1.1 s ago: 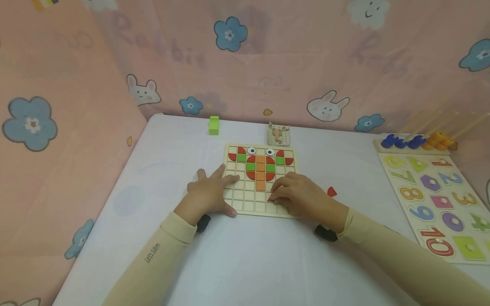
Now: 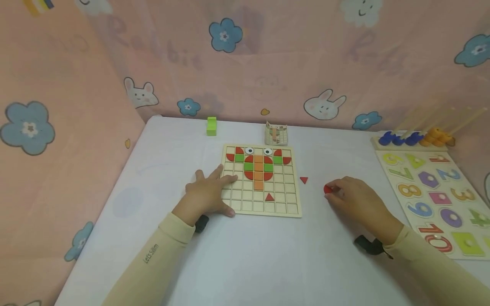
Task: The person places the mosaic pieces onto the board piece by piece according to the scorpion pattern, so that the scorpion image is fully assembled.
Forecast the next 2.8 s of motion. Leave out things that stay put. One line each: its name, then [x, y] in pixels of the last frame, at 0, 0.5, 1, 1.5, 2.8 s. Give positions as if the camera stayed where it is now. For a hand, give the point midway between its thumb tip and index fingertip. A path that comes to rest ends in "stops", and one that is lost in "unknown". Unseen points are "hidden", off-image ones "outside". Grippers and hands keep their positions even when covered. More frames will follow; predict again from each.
red quarter-circle mosaic piece: [327, 189] [322, 188] [265, 193] [257, 195] [259, 195]
right hand: [333, 192] [326, 191] [273, 198] [267, 200] [310, 184]

